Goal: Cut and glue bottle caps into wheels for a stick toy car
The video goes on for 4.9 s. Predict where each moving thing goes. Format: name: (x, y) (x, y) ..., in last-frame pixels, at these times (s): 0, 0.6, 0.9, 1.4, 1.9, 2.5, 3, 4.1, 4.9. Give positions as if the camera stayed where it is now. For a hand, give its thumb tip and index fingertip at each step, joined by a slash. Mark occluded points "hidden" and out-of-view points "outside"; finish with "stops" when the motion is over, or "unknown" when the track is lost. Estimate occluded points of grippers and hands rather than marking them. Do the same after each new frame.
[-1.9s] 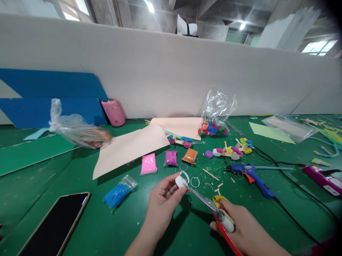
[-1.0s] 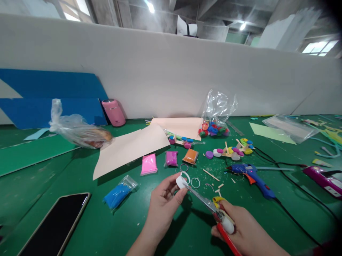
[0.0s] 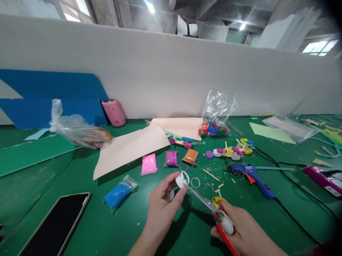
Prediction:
left hand: (181, 186)/(177, 172) (182, 185)/(180, 173) (182, 186)/(179, 174) (182, 187)/(180, 175) (182, 188)/(179, 174) (182, 185)/(181, 175) stops
right hand: (209, 227)/(218, 222) (211, 228)/(219, 222) (210, 226)/(219, 220) (211, 227)/(220, 221) (210, 225)/(218, 220) (211, 227)/(219, 222) (211, 228)/(219, 222) (209, 220)/(218, 218) (212, 227)/(219, 220)

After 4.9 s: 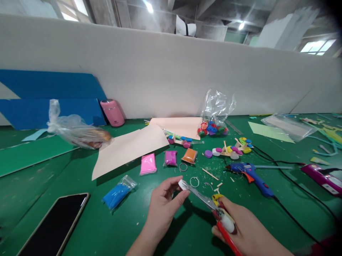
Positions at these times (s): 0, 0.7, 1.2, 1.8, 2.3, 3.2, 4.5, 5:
white bottle cap: (183, 185) (183, 185) (183, 185) (182, 184) (182, 184) (184, 186) (185, 187) (161, 172)
red and yellow scissors: (217, 212) (218, 211) (217, 206) (219, 201) (217, 209) (219, 208) (219, 207) (220, 206)
left hand: (184, 189)/(181, 177) (183, 189)/(179, 177) (184, 189)/(179, 176) (181, 183)/(178, 175) (183, 186)/(179, 176) (184, 192)/(180, 177) (185, 193)/(182, 179) (162, 172)/(155, 163)
right hand: (211, 226)/(217, 219) (212, 222)/(220, 215) (209, 209)/(219, 209) (211, 211)/(218, 206) (211, 226)/(217, 213) (213, 221)/(220, 212) (210, 208)/(221, 206) (221, 210)/(218, 202)

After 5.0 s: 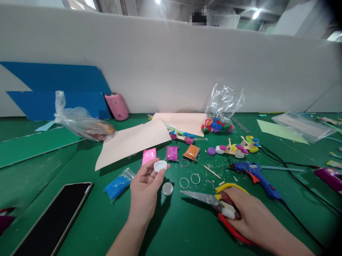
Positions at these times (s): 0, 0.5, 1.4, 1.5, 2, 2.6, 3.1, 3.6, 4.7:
white bottle cap: (160, 166) (167, 169) (160, 166) (160, 166) (163, 170) (169, 175) (172, 180) (168, 177) (169, 178)
red and yellow scissors: (220, 205) (214, 199) (213, 200) (213, 200) (211, 182) stops
white plastic ring: (184, 183) (184, 183) (184, 183) (184, 183) (186, 171) stops
white bottle cap: (168, 189) (168, 189) (168, 189) (168, 189) (168, 189) (168, 189) (163, 192) (162, 203) (162, 203)
left hand: (161, 167)/(155, 157) (167, 172)/(160, 160) (158, 163)/(158, 157) (159, 165)/(159, 159) (163, 170)/(162, 164) (168, 177)/(166, 163) (171, 183)/(173, 171) (169, 176)/(170, 169) (163, 182)/(169, 171)
right hand: (221, 209)/(218, 201) (223, 207)/(215, 194) (216, 208)/(208, 191) (217, 211)/(208, 194) (212, 187)/(207, 176) (212, 185)/(209, 173) (212, 185)/(208, 173) (212, 186)/(209, 173) (211, 170)/(205, 161)

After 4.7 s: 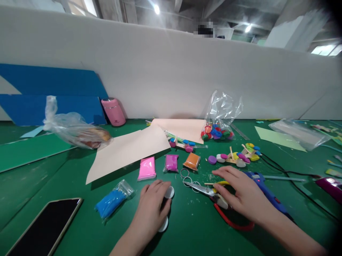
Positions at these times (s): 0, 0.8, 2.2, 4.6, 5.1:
clear bag of colorful bottle caps: (221, 118) (221, 118) (217, 122) (219, 134) (219, 133)
left hand: (163, 196)/(170, 184) (164, 197)/(170, 182) (166, 197)/(167, 181) (161, 186)/(163, 178) (162, 188)/(164, 179)
right hand: (215, 183)/(209, 173) (214, 192)/(206, 183) (221, 102)/(222, 100) (198, 134)/(196, 133) unknown

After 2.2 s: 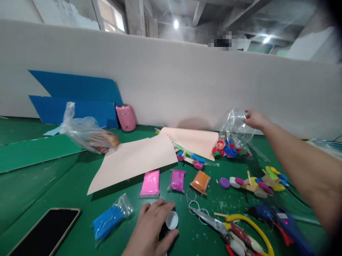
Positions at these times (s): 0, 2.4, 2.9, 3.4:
clear bag of colorful bottle caps: (234, 137) (237, 153) stops
left hand: (169, 224)/(173, 202) (166, 211)/(168, 199) stops
right hand: (240, 115)/(240, 113) (210, 148)/(209, 146) unknown

